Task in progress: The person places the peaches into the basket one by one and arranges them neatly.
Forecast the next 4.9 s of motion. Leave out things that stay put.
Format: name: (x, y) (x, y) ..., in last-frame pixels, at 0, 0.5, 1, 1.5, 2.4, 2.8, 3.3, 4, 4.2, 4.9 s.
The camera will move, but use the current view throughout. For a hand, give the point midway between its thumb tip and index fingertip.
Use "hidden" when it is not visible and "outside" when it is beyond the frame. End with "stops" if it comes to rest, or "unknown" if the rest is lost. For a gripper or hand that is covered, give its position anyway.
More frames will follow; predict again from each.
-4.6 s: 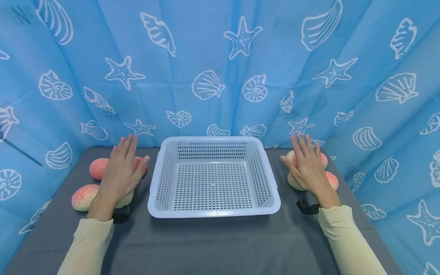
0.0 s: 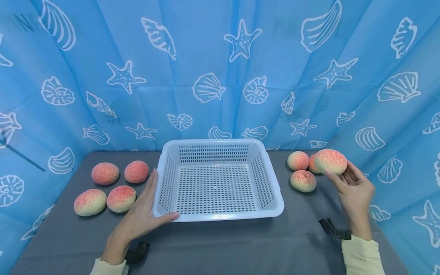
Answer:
pink and yellow peach: (331, 162) (268, 133) (207, 136) (189, 151) (186, 166) stops
right hand: (339, 165) (278, 134) (216, 137) (195, 151) (191, 168) (191, 168) (195, 161) (215, 147) (229, 149) (266, 167)

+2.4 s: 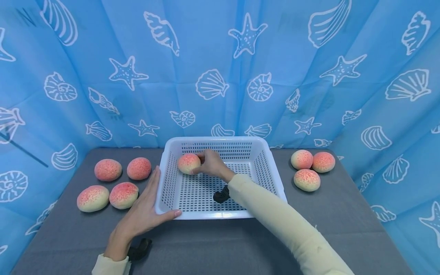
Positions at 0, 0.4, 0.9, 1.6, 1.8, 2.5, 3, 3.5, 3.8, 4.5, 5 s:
right hand: (194, 166) (193, 166) (197, 158) (218, 145) (233, 147) (270, 166) (308, 157) (320, 167) (319, 170) (315, 179) (315, 178)

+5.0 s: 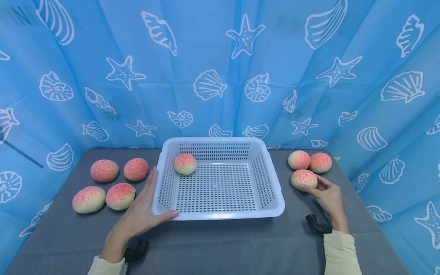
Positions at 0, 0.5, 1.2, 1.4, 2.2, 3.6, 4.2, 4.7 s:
pink and yellow peach: (304, 180) (307, 173) (303, 164) (300, 164) (274, 149) (207, 159) (207, 164) (207, 164)
right hand: (312, 178) (316, 172) (311, 164) (309, 164) (279, 148) (209, 159) (210, 165) (210, 166)

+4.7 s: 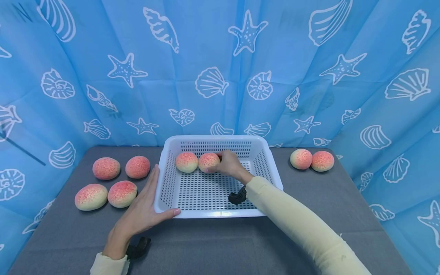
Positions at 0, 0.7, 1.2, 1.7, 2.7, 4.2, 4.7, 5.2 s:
right hand: (211, 164) (219, 154) (233, 144) (253, 154) (305, 148) (335, 169) (328, 159) (331, 158)

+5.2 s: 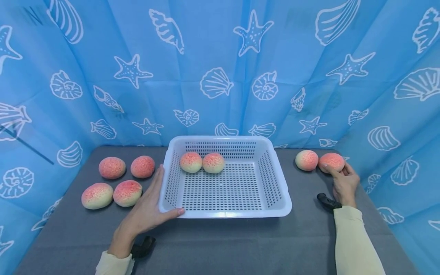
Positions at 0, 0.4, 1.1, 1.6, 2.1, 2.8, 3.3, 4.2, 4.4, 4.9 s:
mostly pink peach: (331, 163) (333, 165) (339, 154) (335, 147) (289, 152) (253, 166) (255, 162) (237, 148) (237, 152) (235, 159)
right hand: (338, 159) (340, 162) (341, 152) (337, 145) (292, 151) (257, 164) (260, 161) (238, 147) (238, 152) (238, 159)

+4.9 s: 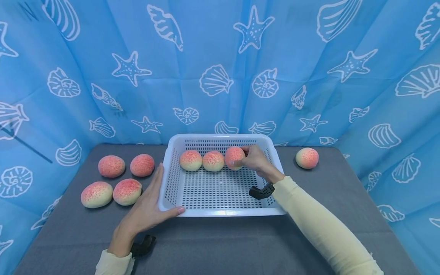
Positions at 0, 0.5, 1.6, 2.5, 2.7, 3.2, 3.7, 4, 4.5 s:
right hand: (238, 158) (238, 161) (238, 164) (246, 150) (248, 150) (261, 157) (281, 150) (312, 144) (323, 146)

